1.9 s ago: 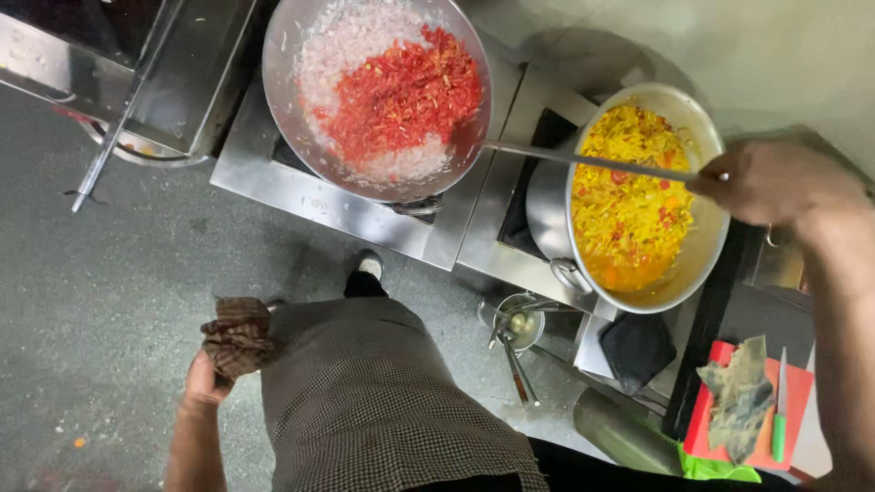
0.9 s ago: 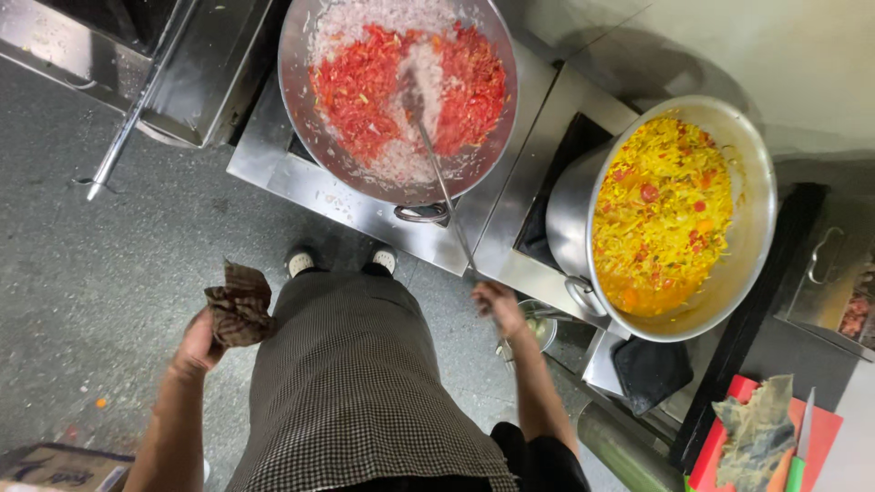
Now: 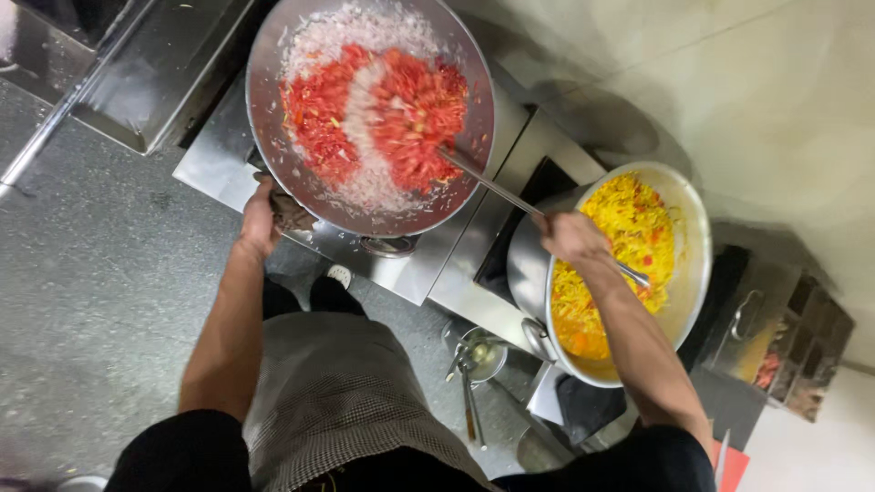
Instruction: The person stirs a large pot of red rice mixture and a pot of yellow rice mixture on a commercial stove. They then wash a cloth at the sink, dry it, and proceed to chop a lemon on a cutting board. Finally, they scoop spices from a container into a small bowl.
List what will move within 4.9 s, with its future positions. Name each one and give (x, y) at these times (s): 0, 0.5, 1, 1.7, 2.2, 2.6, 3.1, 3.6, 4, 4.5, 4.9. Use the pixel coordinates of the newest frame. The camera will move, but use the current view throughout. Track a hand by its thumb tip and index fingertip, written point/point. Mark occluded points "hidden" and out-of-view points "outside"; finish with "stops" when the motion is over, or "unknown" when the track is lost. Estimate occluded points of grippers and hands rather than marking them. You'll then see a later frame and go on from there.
long metal spatula: (517, 202) (598, 194) (506, 184) (423, 204) (418, 247) (442, 232) (411, 235) (367, 259) (397, 231) (401, 250) (366, 228)
brown checked cloth: (287, 209) (270, 180) (324, 223) (308, 210) (281, 221) (245, 154) (275, 165) (284, 176) (261, 163) (276, 164) (275, 164)
two-handled wok of red and white rice: (370, 109) (368, 112) (377, 111) (370, 101) (362, 95) (373, 104) (398, 117) (398, 111) (393, 109) (406, 115) (407, 114)
left hand: (266, 168)/(293, 170) (271, 164)/(263, 156) (328, 191)/(310, 192) (307, 180)/(300, 180) (268, 176)/(269, 183) (257, 119)/(259, 119) (288, 125)/(285, 125) (298, 139)/(282, 149) (264, 117)/(253, 128) (300, 122)/(286, 129) (297, 127)/(278, 128)
right hand: (536, 220)/(544, 223) (663, 228)/(677, 228) (525, 200)/(545, 207) (430, 229)/(433, 235) (429, 305)/(417, 323) (479, 318)/(472, 297) (422, 268)/(426, 280) (363, 293)/(345, 309) (408, 318)/(410, 320) (421, 290)/(432, 291) (366, 263)/(351, 275)

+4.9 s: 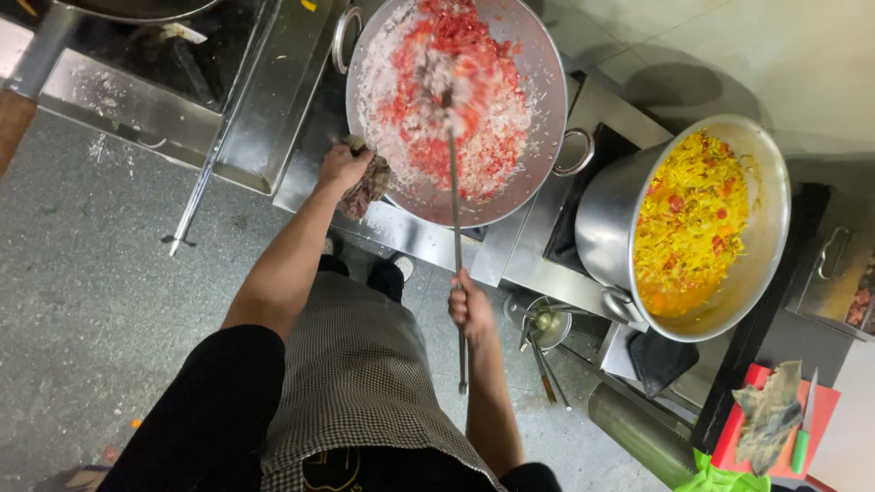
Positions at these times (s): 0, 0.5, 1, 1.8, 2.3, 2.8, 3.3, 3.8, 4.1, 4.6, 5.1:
long metal spatula: (457, 225) (565, 254) (552, 178) (474, 205) (471, 242) (511, 225) (538, 263) (450, 224) (487, 230) (425, 223) (442, 230)
brown checked cloth: (364, 180) (369, 179) (362, 183) (357, 190) (365, 195) (378, 228) (336, 144) (328, 140) (331, 139) (337, 142) (336, 144)
left hand: (381, 144)/(359, 147) (383, 146)/(364, 151) (376, 151)/(351, 155) (370, 154)/(348, 158) (373, 158)/(353, 163) (380, 183)/(358, 194) (342, 116)/(334, 117) (338, 114)/(318, 119) (341, 115)/(328, 114) (346, 114)/(335, 115) (351, 115)/(330, 118)
right hand: (461, 257)/(450, 271) (599, 325)/(604, 331) (562, 190)/(576, 202) (479, 222)/(483, 231) (470, 272)/(457, 294) (527, 290)/(531, 303) (563, 289)/(576, 307) (457, 261)/(450, 279) (514, 323)/(508, 302) (446, 290)/(443, 287) (442, 264)/(430, 280)

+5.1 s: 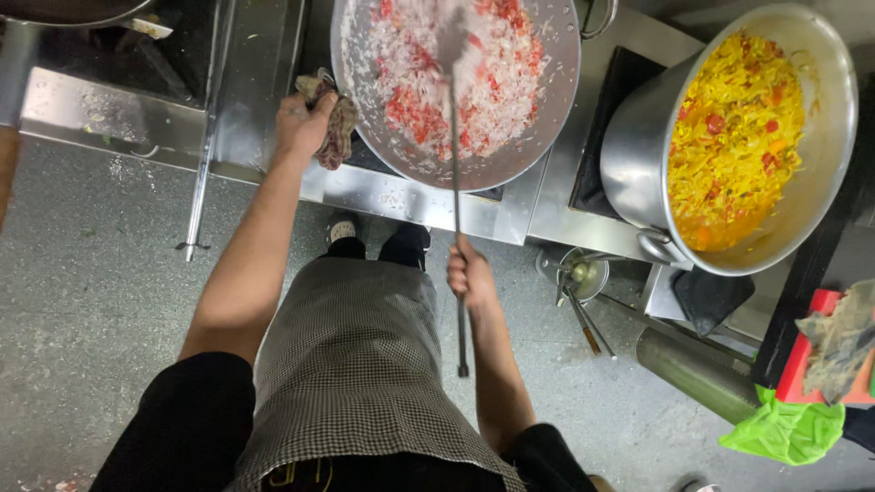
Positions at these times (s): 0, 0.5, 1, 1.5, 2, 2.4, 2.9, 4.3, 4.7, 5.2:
long metal spatula: (457, 191) (493, 238) (413, 137) (545, 203) (609, 92) (725, 68) (677, 68) (549, 209) (535, 216) (449, 183)
brown checked cloth: (332, 119) (338, 120) (336, 121) (336, 124) (325, 123) (317, 122) (314, 121) (320, 114) (325, 114) (313, 114)
left hand: (340, 85)/(322, 92) (345, 88)/(336, 94) (347, 79)/(339, 79) (342, 92)/(336, 97) (325, 94)/(304, 96) (315, 93)/(300, 99) (311, 92)/(301, 100) (325, 84)/(302, 89) (329, 81)/(306, 83) (322, 75)/(283, 77)
right hand: (461, 227)/(452, 246) (544, 294)/(544, 290) (413, 136)/(403, 157) (554, 260)/(550, 263) (619, 98)/(635, 108) (727, 76)/(756, 89) (685, 74)/(700, 82) (605, 277)/(594, 257) (568, 239)/(564, 240) (457, 215)/(453, 234)

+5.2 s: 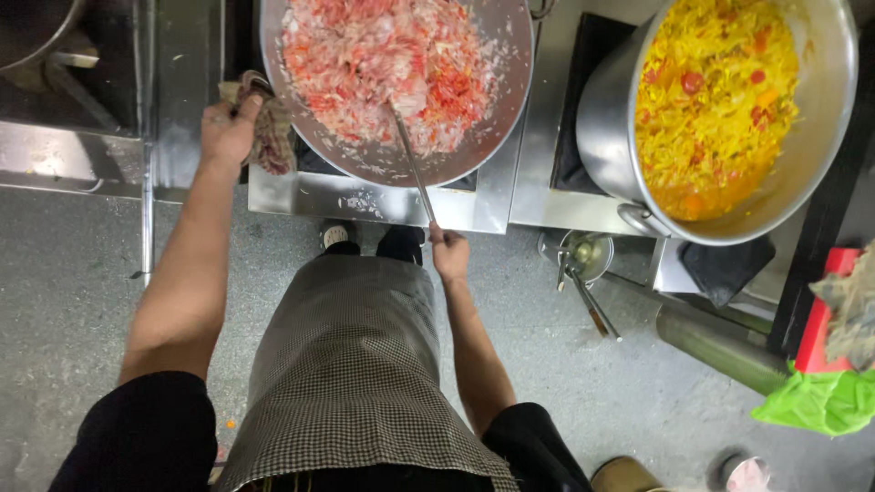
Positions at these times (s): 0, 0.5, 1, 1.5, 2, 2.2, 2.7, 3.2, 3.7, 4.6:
long metal spatula: (417, 178) (476, 221) (631, 166) (434, 171) (470, 206) (520, 190) (389, 174) (408, 151) (512, 211) (626, 84)
brown checked cloth: (267, 124) (273, 124) (278, 119) (267, 122) (268, 120) (275, 117) (294, 137) (287, 137) (269, 104) (245, 88)
left hand: (265, 83)/(231, 91) (270, 86)/(258, 94) (272, 82)/(267, 90) (261, 85)/(257, 90) (261, 86)/(255, 86) (269, 80)/(250, 86) (288, 106)/(286, 116) (284, 106)/(279, 112) (263, 69)/(255, 77) (235, 57)/(232, 68)
right hand: (429, 209)/(429, 229) (478, 269)/(466, 275) (645, 177)/(656, 186) (448, 204)/(452, 216) (482, 248)/(475, 266) (574, 253)/(565, 240) (416, 219)/(421, 228) (410, 186)/(400, 205) (535, 262)/(535, 256) (639, 103)/(654, 93)

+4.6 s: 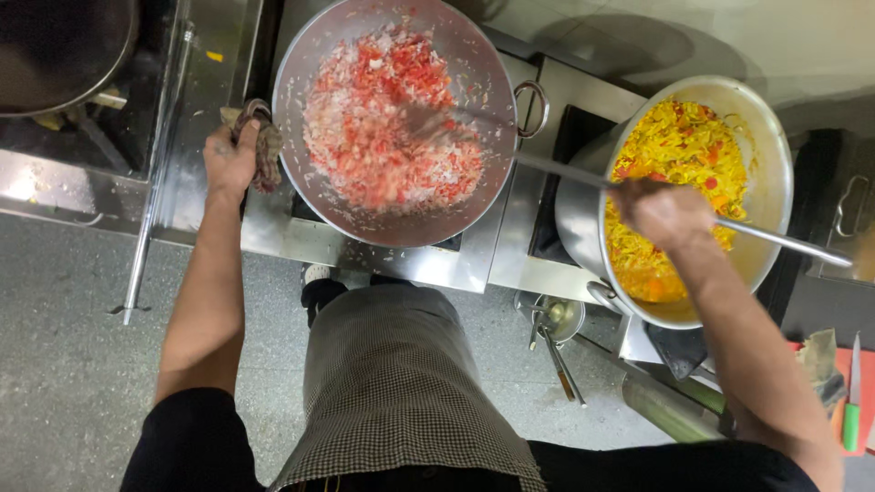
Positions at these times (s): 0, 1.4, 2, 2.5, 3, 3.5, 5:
long metal spatula: (602, 183) (403, 229) (436, 267) (562, 181) (647, 174) (532, 181) (423, 224)
left hand: (255, 118)/(250, 126) (276, 121)/(262, 119) (270, 122)/(249, 122) (258, 115)/(243, 125) (255, 120)/(243, 126) (262, 118)/(254, 118) (262, 115)/(249, 113)
right hand: (613, 202)/(625, 193) (403, 244)/(407, 260) (432, 306)/(416, 313) (568, 197)/(577, 203) (661, 189)/(682, 201) (536, 202)/(546, 204) (421, 285)/(409, 305)

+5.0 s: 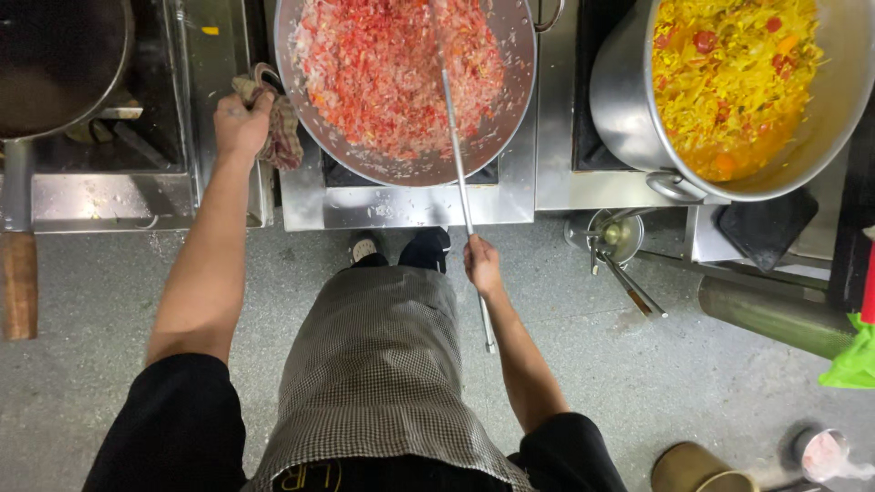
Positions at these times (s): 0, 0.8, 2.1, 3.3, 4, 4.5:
long metal spatula: (458, 164) (371, 162) (414, 157) (541, 96) (537, 111) (659, 125)
brown checked cloth: (276, 120) (284, 119) (281, 121) (265, 120) (249, 94) (274, 124)
left hand: (273, 90)/(260, 93) (284, 83)/(268, 91) (285, 88)/(274, 96) (264, 107)/(244, 110) (270, 94)/(246, 88) (289, 119)/(269, 115)
right hand: (470, 226)/(464, 250) (393, 214)/(388, 225) (411, 174)/(422, 206) (560, 103)/(564, 104) (546, 115)/(556, 119) (641, 123)/(653, 129)

